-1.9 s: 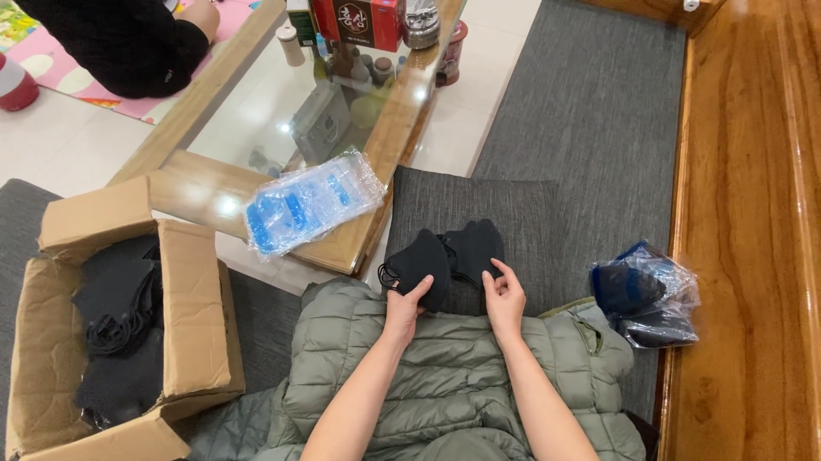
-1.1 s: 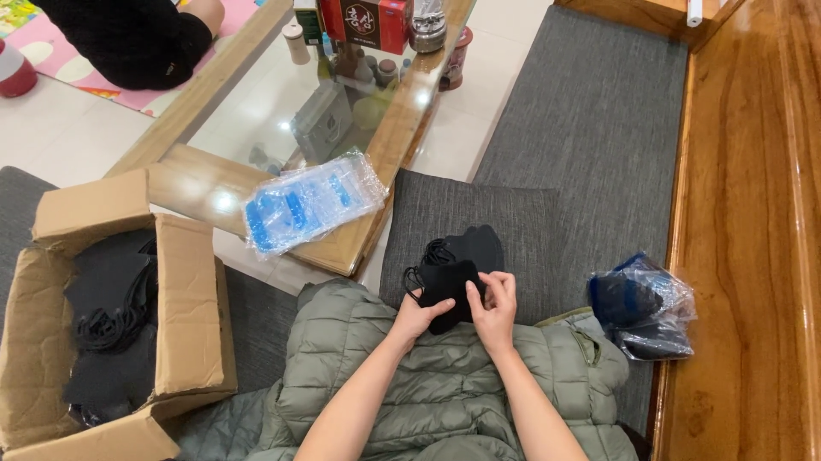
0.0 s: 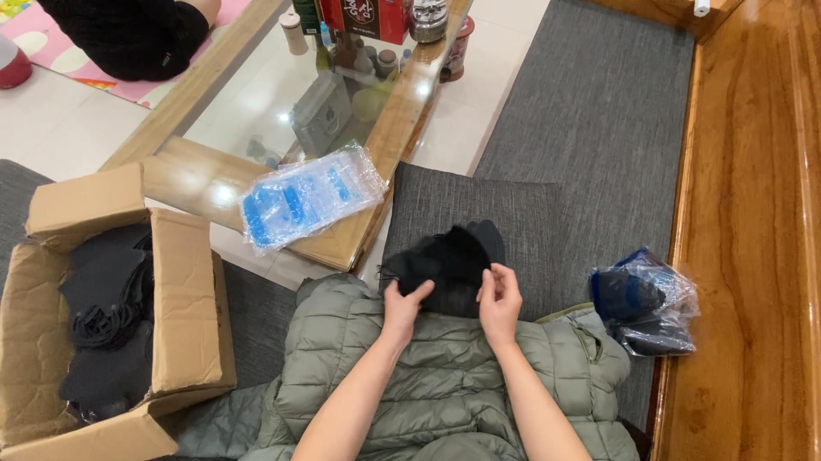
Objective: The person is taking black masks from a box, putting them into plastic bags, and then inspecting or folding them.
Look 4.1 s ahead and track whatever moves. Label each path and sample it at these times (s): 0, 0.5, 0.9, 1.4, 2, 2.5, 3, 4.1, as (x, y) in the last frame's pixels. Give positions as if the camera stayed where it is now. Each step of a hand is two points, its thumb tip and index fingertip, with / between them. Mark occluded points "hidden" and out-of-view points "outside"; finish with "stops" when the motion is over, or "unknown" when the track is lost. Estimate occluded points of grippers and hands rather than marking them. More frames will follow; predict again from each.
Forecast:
small bunch of black masks: (413, 270) (404, 261) (408, 261) (410, 262) (429, 270) (444, 287) (424, 274) (402, 266)
black mask: (458, 260) (476, 246) (477, 246) (478, 248) (480, 246) (480, 246) (480, 246) hidden
black mask: hidden hidden hidden hidden hidden hidden (442, 268) (471, 249)
left hand: (440, 280)/(421, 270) (428, 270)/(402, 264) (432, 272)/(410, 263) (433, 271)/(415, 261) (446, 282)/(432, 272) (460, 300)/(449, 287) (450, 285)/(435, 275) (420, 272)/(398, 263)
right hand: (487, 274)/(488, 269) (494, 273)/(495, 268) (497, 272)/(499, 266) (486, 276)/(494, 264) (484, 274)/(483, 264) (471, 281)/(474, 272) (451, 293)/(452, 288) (483, 277)/(494, 268)

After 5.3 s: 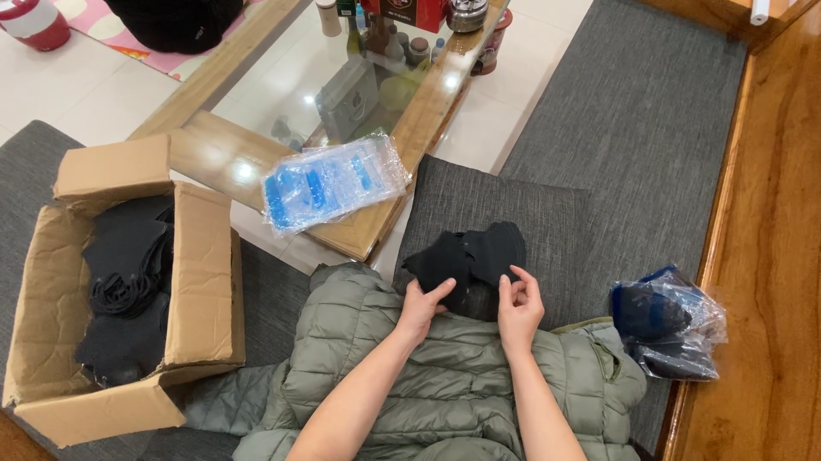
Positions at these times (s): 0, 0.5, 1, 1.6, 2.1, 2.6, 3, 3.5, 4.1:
small bunch of black masks: (436, 265) (464, 290) (459, 289) (440, 270) (444, 271) (423, 256) (436, 254) (452, 259) (450, 257)
black mask: hidden hidden hidden (461, 264) (475, 268) (496, 248) stops
left hand: (461, 278)/(442, 270) (474, 305)/(469, 294) (475, 303)/(470, 294) (460, 286)/(454, 279) (465, 287)/(453, 273) (448, 262)/(411, 261) (461, 258)/(422, 264) (475, 270)/(451, 259) (472, 271)/(447, 263)
right hand: (506, 280)/(513, 269) (487, 284)/(494, 267) (481, 288)/(485, 270) (463, 291)/(469, 285) (503, 278)/(504, 274) (513, 271)/(517, 268) (507, 270)/(515, 255) (511, 266)/(514, 252) (479, 272)/(482, 256)

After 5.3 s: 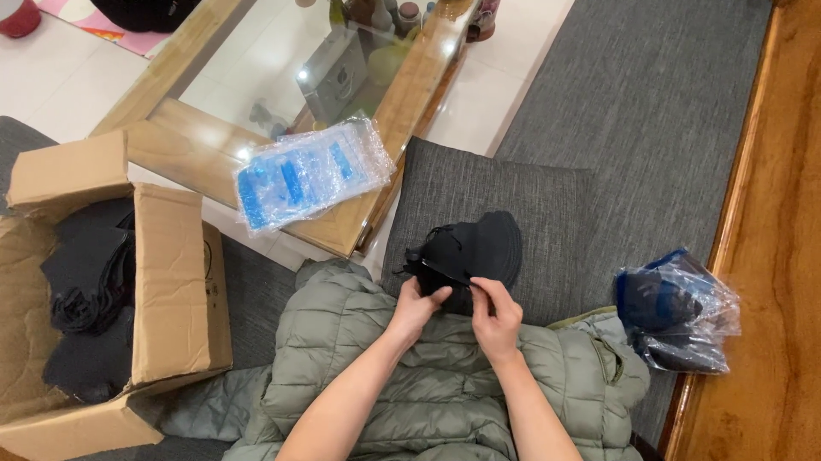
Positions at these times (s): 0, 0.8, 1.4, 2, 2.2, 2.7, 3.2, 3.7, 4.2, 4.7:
stack of black masks: (491, 247) (491, 247) (491, 247) (491, 247) (491, 247) (491, 247) (491, 247) (483, 262) (491, 283) (483, 281)
small bunch of black masks: (435, 274) (413, 257) (425, 259) (438, 263) (445, 261) (456, 267) (482, 252) hidden hidden hidden
black mask: (446, 259) (486, 246) (487, 248) (496, 247) (496, 247) (496, 247) hidden hidden hidden hidden
left hand: (454, 285)/(443, 274) (426, 267)/(408, 263) (440, 267)/(425, 259) (447, 275)/(429, 268) (453, 279)/(436, 267) (456, 300)/(432, 271) (432, 288)/(413, 265) (452, 285)/(452, 254) (473, 297)/(489, 256) (476, 297)/(493, 256)
right hand: (478, 284)/(471, 280) (497, 276)/(517, 264) (490, 279)/(501, 262) (465, 282)/(467, 275) (458, 295)/(465, 283) (482, 291)/(486, 284) (503, 281)/(517, 274) (477, 278)/(523, 267) (479, 296)/(505, 270) (480, 300)/(496, 267)

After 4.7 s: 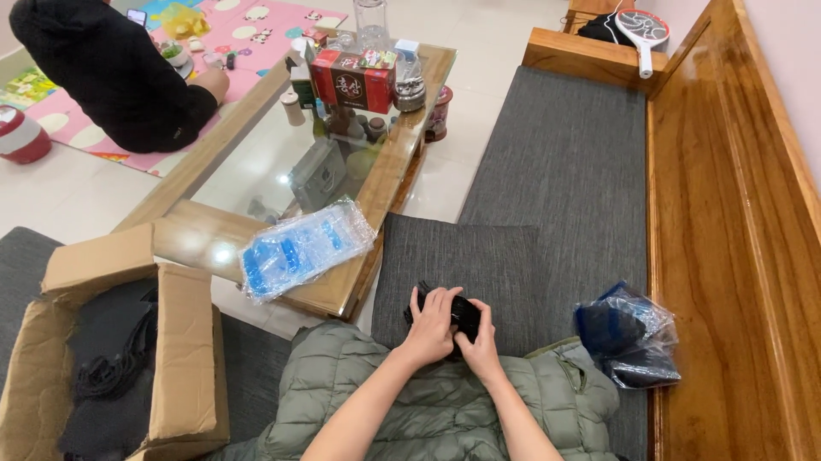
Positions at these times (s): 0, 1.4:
stack of black masks: (458, 316) (429, 327)
left hand: (453, 327)/(461, 289) (410, 303)/(429, 301)
right hand: (457, 332)/(466, 302) (440, 330)/(439, 311)

